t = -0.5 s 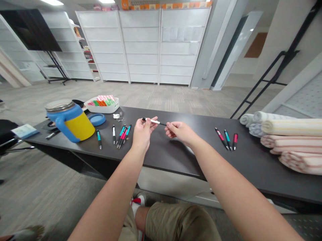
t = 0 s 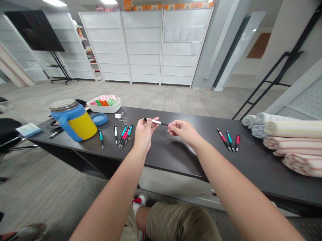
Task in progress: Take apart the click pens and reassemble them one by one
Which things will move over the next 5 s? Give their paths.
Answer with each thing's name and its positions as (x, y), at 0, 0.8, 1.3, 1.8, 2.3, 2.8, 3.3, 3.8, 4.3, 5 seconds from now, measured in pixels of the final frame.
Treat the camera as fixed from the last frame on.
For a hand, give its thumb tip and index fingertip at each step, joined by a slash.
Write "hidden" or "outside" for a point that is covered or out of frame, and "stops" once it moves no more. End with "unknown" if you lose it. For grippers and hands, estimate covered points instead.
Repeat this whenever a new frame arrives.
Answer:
black rubber pen grip: (164, 125) (162, 125) (157, 127) (155, 129) (154, 128) (158, 128) stops
silver pen tip: (169, 125) hidden hidden hidden (177, 128) stops
left hand: (151, 118)/(149, 121) (149, 118)/(147, 121) (145, 119)/(144, 122) (151, 119)/(149, 119) (151, 118)/(149, 118) (149, 118)/(148, 119) (156, 121)/(153, 122) (153, 120)/(150, 121) (149, 117)/(147, 121) (148, 116)/(145, 119)
right hand: (166, 126)/(169, 129) (167, 125)/(169, 127) (166, 136)/(164, 138) (166, 138)/(166, 135) (167, 144)/(167, 144) (168, 135)/(167, 134) (162, 129)/(167, 138) stops

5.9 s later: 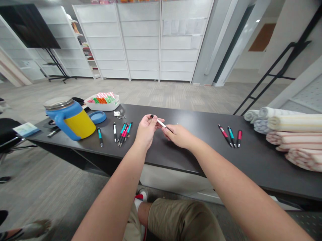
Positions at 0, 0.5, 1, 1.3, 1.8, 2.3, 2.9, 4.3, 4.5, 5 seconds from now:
white pen barrel: (158, 121) (153, 122) (137, 120) (145, 120) (143, 121) (140, 120) (138, 120) (148, 121) (152, 119) (155, 119)
black rubber pen grip: (168, 129) (166, 133) (164, 136) (163, 138) (152, 142) (146, 147) (157, 138) (166, 131) stops
black pen front tube: hidden hidden (147, 122) (154, 126) (152, 126) (149, 125) (147, 125) (156, 129) (162, 127) (163, 127)
left hand: (159, 117)/(156, 118) (151, 115)/(150, 119) (133, 115)/(135, 118) (142, 114)/(142, 118) (139, 117)/(140, 119) (136, 115)/(137, 118) (133, 115)/(135, 118) (145, 113)/(145, 118) (151, 113)/(149, 116) (153, 114)/(152, 114)
right hand: (162, 129)/(167, 137) (159, 129)/(165, 138) (162, 132)/(170, 142) (171, 133)/(170, 137) (158, 146)/(157, 136) (148, 149)/(150, 143) (156, 141)/(156, 136) (172, 117)/(172, 121) (165, 120)/(162, 130) (161, 126)/(161, 132)

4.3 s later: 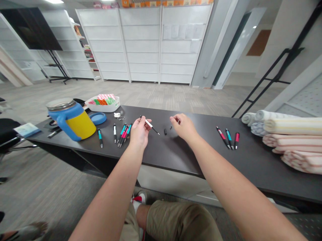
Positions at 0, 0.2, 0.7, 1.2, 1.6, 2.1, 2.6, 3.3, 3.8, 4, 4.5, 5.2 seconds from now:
white pen barrel: (147, 123) (152, 121) (154, 121) (154, 121) (153, 120) (155, 118) (153, 118) stops
black pen front tube: (155, 131) (161, 128) (163, 129) (163, 127) (163, 127) (164, 127) hidden hidden hidden (163, 125) (161, 125) (164, 125)
left hand: (145, 115)/(144, 119) (150, 115)/(148, 118) (153, 116)/(152, 116) (152, 116)/(152, 116) (152, 116)/(150, 117) (160, 120)/(159, 118) (158, 119)/(156, 119) stops
right hand: (171, 119)/(171, 123) (164, 121)/(161, 131) (160, 128)/(160, 133) (161, 128)/(161, 132) (161, 126)/(162, 132) (163, 124)/(163, 132) (161, 124)/(160, 131) (161, 124)/(162, 130) stops

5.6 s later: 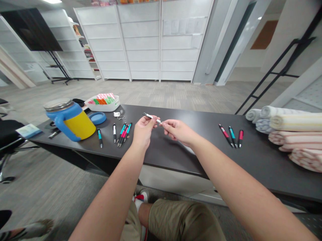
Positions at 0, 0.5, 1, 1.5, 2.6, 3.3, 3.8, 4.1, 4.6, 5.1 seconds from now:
white pen barrel: (152, 118) (140, 118) (156, 121) (160, 124) hidden hidden (164, 122) (158, 120) (157, 123) (162, 131)
thin white ink refill: (162, 123) (161, 120) (163, 116) (164, 117) (174, 120) (181, 111) (175, 115) (173, 122) (175, 122) (170, 119)
black pen front tube: hidden hidden hidden hidden (181, 123) (186, 117) (181, 120) (179, 124) (181, 125) hidden
left hand: (157, 118)/(155, 118) (141, 113)/(143, 117) (161, 124)/(161, 126) (164, 130)/(163, 131) (172, 138)/(166, 133) (169, 135)/(166, 133) (165, 127)/(165, 126) (161, 124)/(159, 125) (161, 127)/(157, 122) (164, 124)/(161, 124)
right hand: (161, 125)/(162, 128) (163, 124)/(164, 127) (166, 120)/(166, 123) (166, 121)/(166, 123) (171, 128)/(175, 128) (175, 117)/(178, 119) (167, 124)/(170, 122) (171, 130)/(174, 130) (175, 130)/(177, 131) (171, 122)/(172, 126)

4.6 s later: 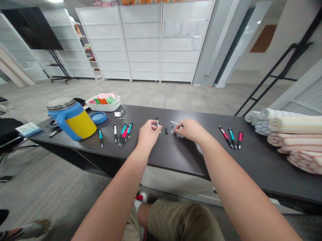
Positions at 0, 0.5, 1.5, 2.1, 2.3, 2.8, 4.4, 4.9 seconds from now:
white pen barrel: (158, 123) (162, 131) stops
thin white ink refill: (176, 123) (171, 120) (149, 126) (155, 133) (153, 138) hidden (156, 137) (156, 137)
left hand: (162, 127)/(157, 123) (164, 124)/(162, 125) (142, 115)/(142, 118) (156, 120)/(156, 123) (154, 120)/(154, 123) unknown
right hand: (175, 131)/(177, 132) (172, 123)/(173, 127) (172, 124)/(170, 129) (172, 133)/(168, 136) (171, 138)/(168, 138) (171, 137)/(170, 139) (183, 128)/(186, 130) (186, 120)/(188, 124)

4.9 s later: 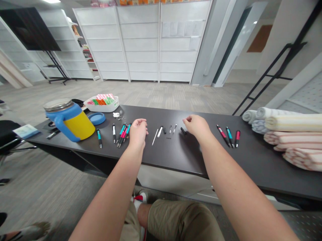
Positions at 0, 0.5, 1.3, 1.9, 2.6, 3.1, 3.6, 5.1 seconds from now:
white pen barrel: (160, 131) (160, 131) (160, 131) (160, 131) (160, 131) (161, 131) (161, 130) (152, 117)
left hand: (146, 123)/(145, 122) (149, 125)/(150, 124) (151, 125)/(152, 124) (156, 119)/(153, 118) (152, 126)/(152, 126) (157, 128)/(159, 128) (162, 131)/(160, 132) (155, 118)/(152, 116)
right hand: (184, 120)/(186, 123) (184, 119)/(184, 123) (170, 133)/(171, 130) (172, 132)/(173, 133) (170, 129)/(170, 130) (170, 129)/(170, 131) (170, 130)/(169, 131) (167, 129)/(166, 129)

